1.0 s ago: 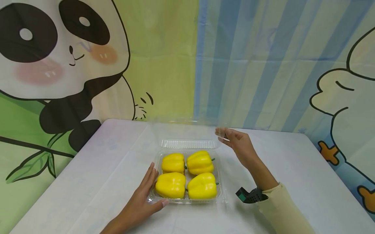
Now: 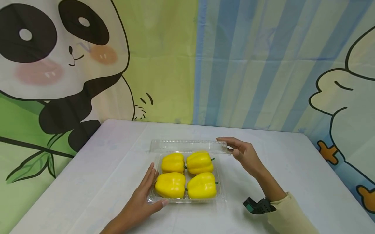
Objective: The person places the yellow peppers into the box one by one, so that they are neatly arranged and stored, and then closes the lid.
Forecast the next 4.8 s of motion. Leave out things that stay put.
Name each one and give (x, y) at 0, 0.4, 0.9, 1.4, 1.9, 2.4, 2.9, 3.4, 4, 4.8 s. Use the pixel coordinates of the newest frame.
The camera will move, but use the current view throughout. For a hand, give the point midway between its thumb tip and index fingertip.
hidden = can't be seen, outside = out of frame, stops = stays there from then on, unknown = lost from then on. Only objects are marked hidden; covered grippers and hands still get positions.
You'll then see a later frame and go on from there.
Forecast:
left hand: (160, 183) (159, 183) (160, 184) (159, 182) (157, 182) (151, 175) (149, 177) (148, 181) (151, 192) (152, 196)
right hand: (224, 146) (225, 157) (225, 169) (222, 177) (222, 177) (222, 177) (222, 176) (221, 179) stops

